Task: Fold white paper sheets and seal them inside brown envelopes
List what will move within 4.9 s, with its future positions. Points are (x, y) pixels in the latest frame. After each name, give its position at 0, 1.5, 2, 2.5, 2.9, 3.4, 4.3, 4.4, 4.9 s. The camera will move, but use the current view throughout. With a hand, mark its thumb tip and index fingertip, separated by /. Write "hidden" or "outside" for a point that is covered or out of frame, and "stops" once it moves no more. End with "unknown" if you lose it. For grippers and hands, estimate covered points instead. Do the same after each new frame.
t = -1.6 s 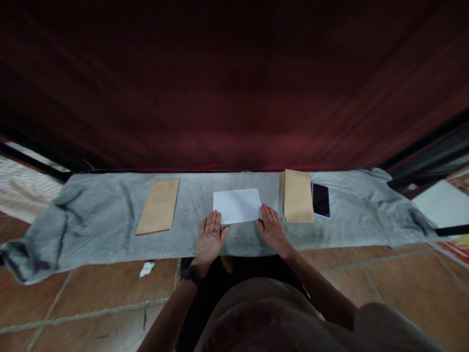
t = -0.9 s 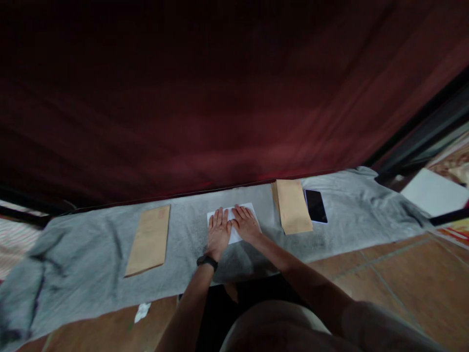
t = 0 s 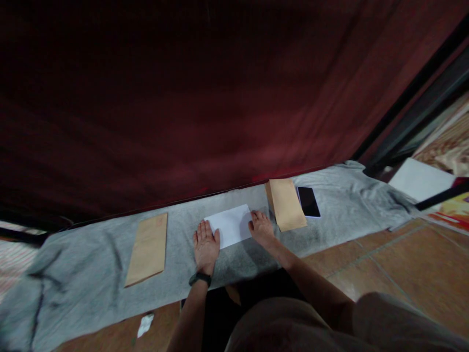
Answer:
left hand: (217, 232)/(207, 222) (224, 243)/(224, 237) (233, 255)/(234, 249) (230, 248)/(227, 238) (232, 233)/(230, 221) (227, 233)/(225, 221) (235, 251)/(232, 236) (234, 252)/(231, 237) (228, 260)/(221, 245)
right hand: (252, 223)/(250, 215) (248, 228)/(246, 220) (255, 230)/(251, 217) (235, 235)/(233, 224) (234, 236)/(233, 225) (234, 230)/(233, 219) (248, 227)/(250, 214) (245, 230)/(246, 217) (243, 252)/(243, 235)

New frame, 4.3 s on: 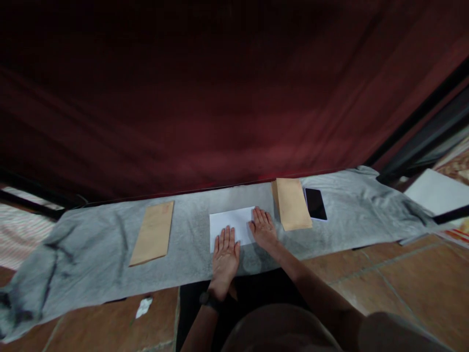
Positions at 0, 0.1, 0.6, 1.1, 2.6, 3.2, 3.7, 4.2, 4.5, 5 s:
left hand: (237, 245)/(234, 230) (236, 245)/(234, 230) (229, 252)/(224, 237) (239, 258)/(235, 240) (240, 256)/(240, 238) (246, 265)/(242, 247) (245, 265)/(242, 247) (244, 241)/(237, 225) (235, 242)/(227, 227) (224, 241)/(216, 227)
right hand: (252, 223)/(254, 210) (248, 225)/(250, 213) (244, 247)/(245, 229) (252, 249)/(253, 230) (248, 255)/(239, 246) (236, 233)/(233, 221) (238, 224)/(239, 211) (240, 240)/(236, 226) (243, 238)/(242, 223) (257, 237)/(258, 222)

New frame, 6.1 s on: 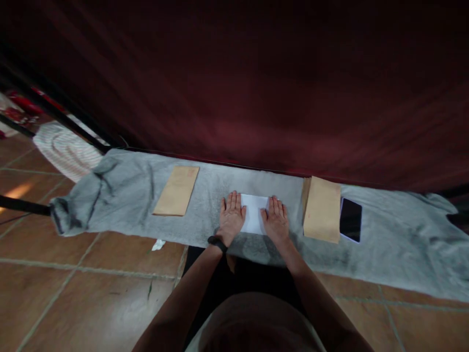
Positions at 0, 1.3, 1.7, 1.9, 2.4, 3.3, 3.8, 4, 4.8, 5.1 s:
left hand: (244, 208)/(240, 195) (253, 227)/(253, 213) stops
right hand: (264, 211)/(271, 199) (254, 213)/(254, 201) (255, 213)/(255, 201) (259, 214)/(260, 201) (267, 219)/(269, 206) (260, 233)/(260, 218) (266, 234)/(268, 219) (266, 233)/(269, 218) unknown

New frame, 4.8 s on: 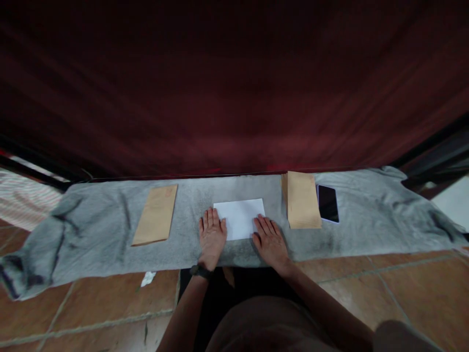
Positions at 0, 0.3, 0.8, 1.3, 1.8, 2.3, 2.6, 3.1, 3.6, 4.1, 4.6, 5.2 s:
left hand: (224, 221)/(216, 209) (244, 235)/(241, 219) (243, 238)/(242, 222) (245, 237)/(243, 220) (245, 237)/(243, 221) (245, 238)/(243, 221) (245, 237)/(242, 221) (243, 232)/(239, 217) (238, 217)/(235, 204) (223, 219)/(217, 207) (243, 235)/(242, 219) (245, 236)/(242, 220)

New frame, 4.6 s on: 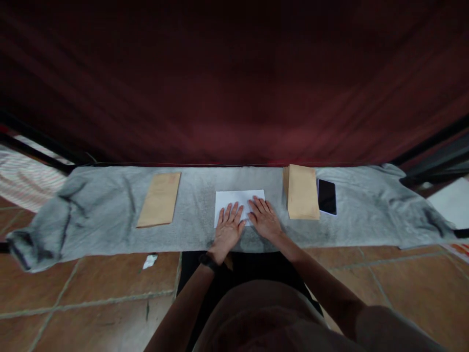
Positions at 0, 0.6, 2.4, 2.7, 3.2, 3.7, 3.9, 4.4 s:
left hand: (244, 222)/(243, 208) (246, 223)/(243, 209) (217, 218)/(212, 211) (218, 222)/(214, 208) (237, 219)/(234, 206) (234, 227)/(225, 212) (229, 226)/(222, 212) (247, 212)/(243, 199)
right hand: (250, 215)/(250, 202) (263, 205)/(267, 198) (243, 204)/(236, 194) (238, 221)/(232, 209) (238, 231)/(233, 218) (250, 219)/(247, 206) stops

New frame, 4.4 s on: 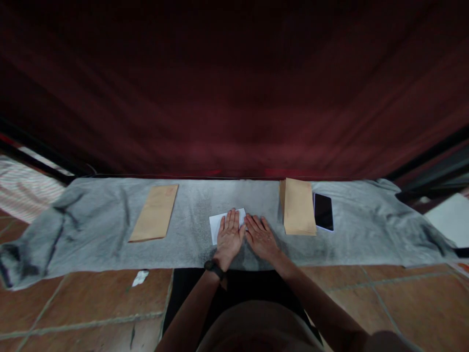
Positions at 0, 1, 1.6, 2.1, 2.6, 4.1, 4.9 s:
white paper sheet: (229, 225) (231, 225) (229, 225) (238, 211) (240, 228) stops
left hand: (243, 226)/(239, 213) (224, 233)/(219, 219) (218, 230)/(213, 219) (216, 220)/(207, 212) (226, 229)/(221, 206) (236, 234)/(231, 218) (233, 234)/(229, 218)
right hand: (247, 233)/(244, 220) (241, 225)/(242, 211) (230, 250)/(230, 230) (245, 221)/(239, 223) (243, 242)/(239, 248) (248, 225)/(246, 213) (249, 225)/(250, 212)

